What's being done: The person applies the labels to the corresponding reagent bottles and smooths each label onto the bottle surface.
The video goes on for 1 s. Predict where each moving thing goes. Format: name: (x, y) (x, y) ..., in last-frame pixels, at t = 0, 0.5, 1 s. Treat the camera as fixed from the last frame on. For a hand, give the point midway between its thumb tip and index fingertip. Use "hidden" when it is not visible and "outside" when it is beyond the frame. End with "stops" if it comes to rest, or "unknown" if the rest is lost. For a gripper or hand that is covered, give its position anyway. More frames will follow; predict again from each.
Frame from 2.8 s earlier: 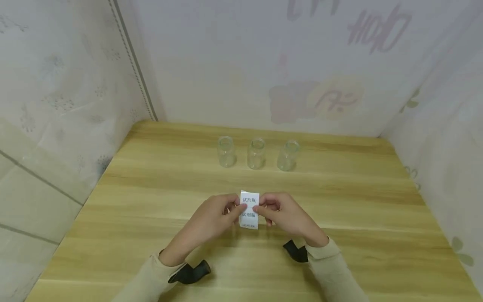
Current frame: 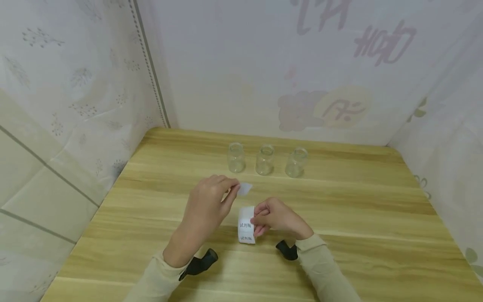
white printed sticker label: (244, 189) (253, 194) (256, 188)
left hand: (232, 188) (244, 199) (241, 188)
right hand: (246, 223) (250, 196) (256, 191)

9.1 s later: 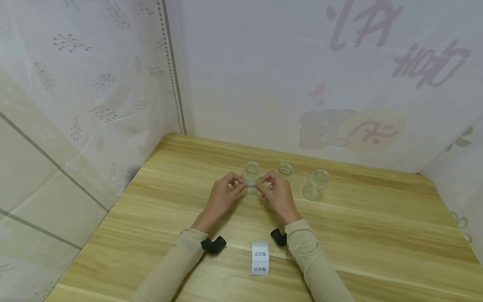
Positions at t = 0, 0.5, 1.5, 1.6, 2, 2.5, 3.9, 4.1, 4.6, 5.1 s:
white label backing strip: (260, 258) (260, 258) (260, 258) (260, 258) (260, 258) (260, 258) (278, 220) (283, 222) (289, 226) (288, 232)
white printed sticker label: (260, 254) (260, 254) (260, 254) (260, 254) (260, 254) (260, 254) (277, 216) (282, 217) (286, 219) (288, 222)
left hand: (238, 185) (235, 186) (237, 189) (237, 189) (231, 190) (230, 190) (264, 216) (270, 218) (282, 232) (281, 228)
right hand: (253, 186) (253, 185) (251, 186) (251, 185) (253, 185) (251, 183) (281, 230) (284, 234) stops

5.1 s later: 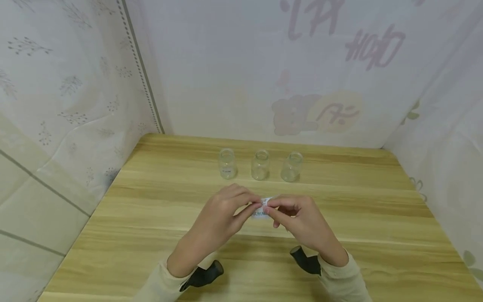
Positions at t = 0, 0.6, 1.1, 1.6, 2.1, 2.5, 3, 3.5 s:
white label backing strip: (261, 209) (254, 221) (248, 270) stops
white printed sticker label: (263, 202) (246, 191) (248, 193) (259, 195) (260, 192) (260, 192) (263, 186) (263, 161)
left hand: (255, 207) (235, 191) (237, 196) (254, 206) (245, 194) (248, 194) (251, 188) (254, 163)
right hand: (258, 212) (253, 226) (250, 215) (259, 196) (262, 194) (261, 192) (265, 187) (264, 163)

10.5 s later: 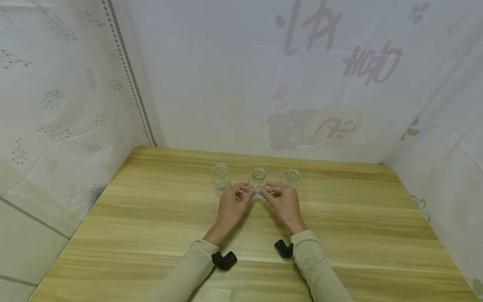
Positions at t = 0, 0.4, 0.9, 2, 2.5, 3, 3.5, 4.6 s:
white label backing strip: (241, 294) (241, 294) (241, 294) (241, 294) (241, 294) (241, 294) outside (272, 234)
left hand: (246, 194) (246, 193) (246, 194) (245, 194) (244, 194) (241, 220) outside (260, 260)
right hand: (256, 193) (256, 194) (258, 194) (259, 193) (262, 194) (264, 206) (262, 233) (269, 235)

